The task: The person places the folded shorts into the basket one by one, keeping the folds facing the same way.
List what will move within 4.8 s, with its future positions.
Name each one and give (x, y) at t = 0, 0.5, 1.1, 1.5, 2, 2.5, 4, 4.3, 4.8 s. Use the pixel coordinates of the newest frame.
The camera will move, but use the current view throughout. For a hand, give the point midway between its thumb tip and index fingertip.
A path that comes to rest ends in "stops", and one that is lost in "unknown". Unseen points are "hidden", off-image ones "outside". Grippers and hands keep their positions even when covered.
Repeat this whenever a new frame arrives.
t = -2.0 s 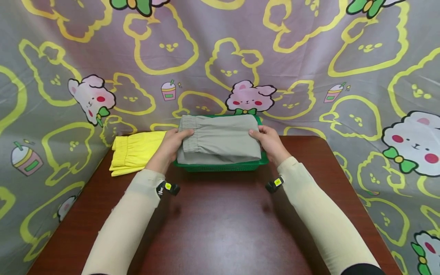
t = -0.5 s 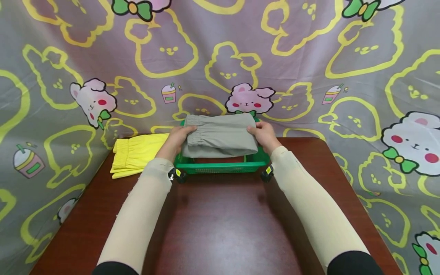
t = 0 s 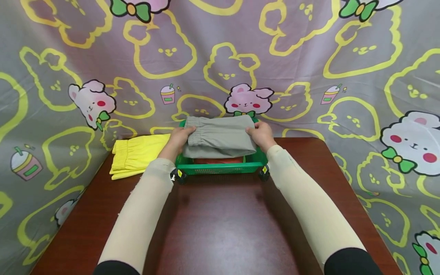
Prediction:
left hand: (192, 128) (189, 128) (188, 129) (188, 132) (189, 135) (194, 141) (186, 140) (184, 142) (194, 142)

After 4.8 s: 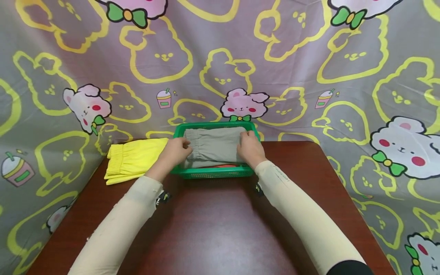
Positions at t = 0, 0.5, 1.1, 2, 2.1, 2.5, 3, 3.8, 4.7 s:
left hand: (190, 146) (189, 148) (181, 157) (164, 166) (162, 167) (156, 166) (150, 162) (141, 159) (140, 164)
right hand: (240, 138) (236, 139) (229, 144) (214, 158) (211, 159) (202, 165) (188, 177) (176, 186) (175, 190)

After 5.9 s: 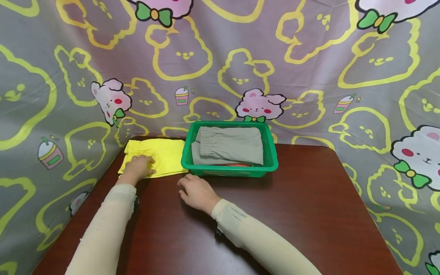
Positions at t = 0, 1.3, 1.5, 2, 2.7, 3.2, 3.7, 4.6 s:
folded yellow shorts: (155, 157) (154, 165) (153, 166) (154, 167) (153, 169) (153, 170) (153, 174) (154, 177)
left hand: (154, 167) (154, 176) (154, 176) (155, 177) (154, 179) (155, 181) (153, 185) (153, 189)
right hand: (179, 188) (173, 178) (174, 178) (177, 181) (176, 183) (175, 184) (175, 189) (173, 193)

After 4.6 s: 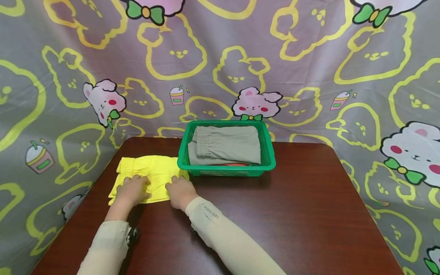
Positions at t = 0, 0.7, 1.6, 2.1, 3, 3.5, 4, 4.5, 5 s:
folded yellow shorts: (149, 179) (149, 182) (150, 187) (150, 190) (152, 193) (156, 195) (161, 196) (165, 197) (168, 197)
left hand: (150, 190) (149, 194) (148, 200) (148, 203) (149, 206) (155, 207) (160, 208) (164, 209) (168, 210)
right hand: (170, 194) (170, 199) (167, 206) (167, 211) (173, 215) (180, 215) (185, 215) (190, 216) (194, 216)

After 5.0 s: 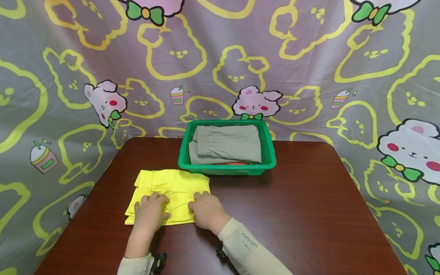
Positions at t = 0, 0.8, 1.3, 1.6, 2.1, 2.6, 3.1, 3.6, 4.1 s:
folded yellow shorts: (170, 196) (176, 198) (181, 199) (184, 199) (190, 200) (195, 200) (197, 200) (201, 200) (206, 201)
left hand: (170, 209) (176, 211) (181, 212) (184, 212) (191, 214) (197, 214) (198, 215) (202, 214) (207, 214)
right hand: (196, 215) (201, 216) (206, 216) (210, 217) (217, 217) (223, 218) (225, 218) (229, 218) (234, 218)

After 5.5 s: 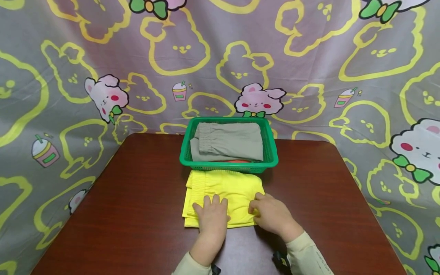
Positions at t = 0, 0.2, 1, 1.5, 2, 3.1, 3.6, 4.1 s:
left hand: (228, 211) (230, 211) (232, 213) (223, 206) (216, 195) (203, 187) (200, 189) (196, 189)
right hand: (254, 217) (257, 217) (260, 214) (257, 203) (260, 199) (270, 190) stops

